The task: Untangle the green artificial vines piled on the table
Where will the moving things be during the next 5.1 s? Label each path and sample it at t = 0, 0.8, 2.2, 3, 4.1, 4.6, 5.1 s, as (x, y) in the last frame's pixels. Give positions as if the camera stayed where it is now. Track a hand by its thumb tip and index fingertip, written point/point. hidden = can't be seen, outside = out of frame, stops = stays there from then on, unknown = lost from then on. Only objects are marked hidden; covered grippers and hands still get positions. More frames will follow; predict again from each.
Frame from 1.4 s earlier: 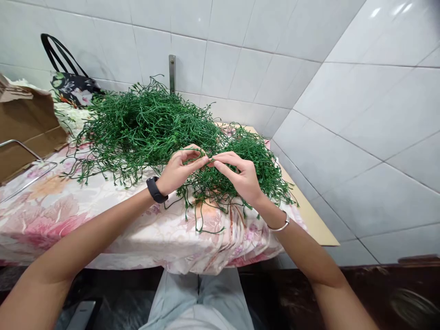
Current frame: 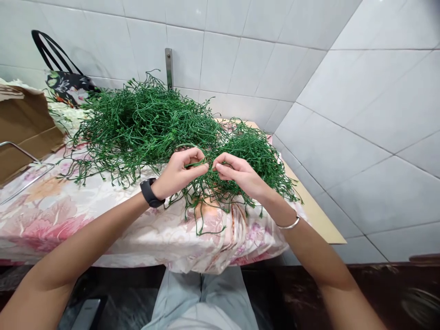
small tangle of green vines: (197, 186) (156, 192) (197, 196) (194, 194) (205, 206) (221, 203) (221, 202)
green vine sprig: hidden hidden hidden (239, 163) (250, 163) (253, 176) (254, 181)
left hand: (211, 166)/(202, 169) (160, 138)/(151, 157) (216, 170)/(216, 161) (212, 159)/(209, 161) (213, 194)/(204, 200) (216, 206)/(206, 214) (214, 209)/(205, 216)
right hand: (218, 166)/(216, 170) (298, 124)/(293, 137) (218, 168)/(220, 164) (229, 156)/(226, 161) (240, 167)/(243, 174) (235, 182)/(240, 192) (237, 187)/(243, 197)

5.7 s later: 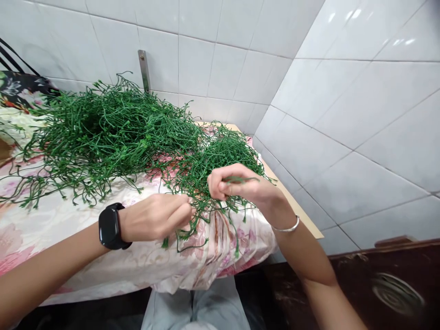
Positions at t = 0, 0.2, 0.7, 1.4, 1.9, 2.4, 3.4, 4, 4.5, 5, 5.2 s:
small tangle of green vines: (195, 213) (179, 213) stops
green vine sprig: (230, 182) (220, 163) (205, 167) (193, 176) (192, 173) (195, 176) (187, 173) (186, 195) (181, 176) (182, 169) (180, 191)
left hand: (189, 212)/(181, 217) (183, 177)/(180, 163) (185, 181)/(191, 174) (186, 185)/(195, 174) (191, 187)/(192, 174) (188, 185)/(193, 179) (185, 186)/(178, 198) (186, 215)/(176, 229) (185, 193)/(184, 204) (186, 184)/(162, 202) (191, 216)/(152, 212)
right hand: (219, 184)/(223, 195) (217, 158)/(215, 167) (202, 169)/(200, 169) (191, 182)/(193, 178) (195, 184)/(189, 185) (196, 187)/(190, 184) (192, 197)/(187, 197) (194, 211)/(198, 219) (195, 190)/(194, 197) (191, 188)/(190, 195) (189, 202)/(193, 209)

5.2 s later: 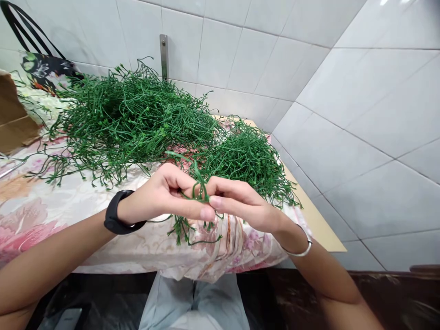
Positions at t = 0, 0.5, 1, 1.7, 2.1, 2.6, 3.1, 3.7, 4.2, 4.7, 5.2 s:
green vine sprig: (201, 186) (207, 190) (212, 210) (260, 146) hidden hidden hidden hidden hidden hidden hidden
short green vine sprig: hidden hidden (192, 189) (171, 159) (167, 157) (170, 148) (161, 117) hidden hidden hidden hidden
bunch of green vine strands: hidden hidden hidden hidden hidden hidden hidden (273, 73) (249, 97) (237, 105) (229, 110)
left hand: (213, 214)/(172, 205) (209, 190)/(186, 203) (210, 202)/(193, 212) (191, 157)/(187, 182) (177, 148)/(188, 166) (189, 165)/(195, 155) (186, 119)/(198, 128) unknown
right hand: (211, 198)/(214, 206) (210, 182)/(226, 197) (211, 205)/(233, 209) (279, 126)/(253, 150) (257, 133)/(253, 124) (252, 141)/(251, 130) (265, 121)/(258, 110) (312, 10)/(279, 50) (251, 65)/(234, 66) (251, 79)/(240, 82) (245, 99)/(245, 103)

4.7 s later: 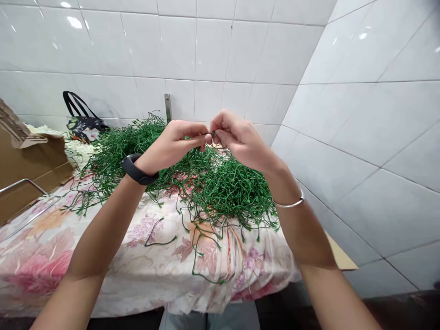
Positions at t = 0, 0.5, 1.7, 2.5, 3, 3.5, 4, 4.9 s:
bunch of green vine strands: (212, 147) (209, 149) (210, 147) (197, 151) (198, 149) (206, 148) (207, 145) (206, 154)
left hand: (213, 137)/(210, 148) (216, 143)/(216, 144) (212, 137)/(215, 137) (202, 135)/(201, 142) (197, 139)/(214, 136) (208, 138)/(220, 137) (207, 134)/(209, 137) (211, 144)/(209, 143)
right hand: (218, 131)/(211, 133) (217, 142)/(219, 144) (218, 135)/(217, 143) (233, 128)/(232, 133) (232, 145)/(229, 143) (208, 138)/(209, 142) (214, 132)/(212, 135) (213, 145)/(213, 150)

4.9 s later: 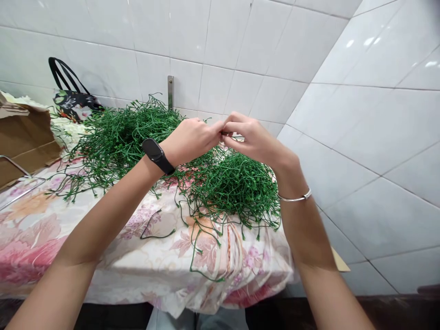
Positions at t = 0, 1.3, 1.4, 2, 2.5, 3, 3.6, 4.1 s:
bunch of green vine strands: (214, 147) (204, 145) (205, 143) (214, 140) (216, 134) (212, 135) (196, 126) (202, 125)
left hand: (222, 135)/(218, 134) (215, 123)/(214, 137) (214, 118)/(216, 137) (216, 119)/(228, 122) (219, 133)/(217, 133) (214, 128)/(208, 136) (207, 114)/(201, 122) (210, 110)/(215, 120)
right hand: (224, 136)/(223, 142) (236, 139)/(248, 148) (235, 144)/(249, 151) (222, 127)/(221, 139) (223, 128)/(220, 134) (217, 128)/(214, 132) (256, 122)/(254, 129) (243, 133)/(242, 136)

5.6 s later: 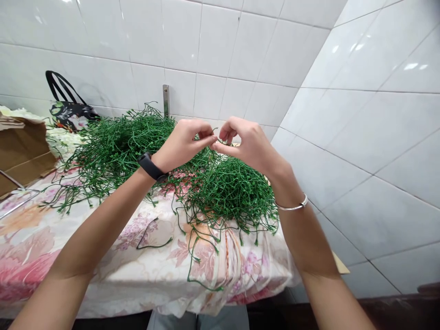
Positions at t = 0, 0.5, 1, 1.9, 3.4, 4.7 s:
bunch of green vine strands: (210, 142) (212, 147) (214, 147) (216, 145) (216, 140) (215, 155)
left hand: (216, 137)/(212, 144) (213, 144)/(215, 143) (214, 140)/(214, 149) (218, 146)/(218, 151) (218, 127)/(209, 144) (215, 131)/(201, 144)
right hand: (216, 143)/(222, 140) (221, 140)/(221, 143) (220, 140)/(223, 142) (222, 135)/(222, 142) (220, 121)/(232, 139) (217, 127)/(231, 147)

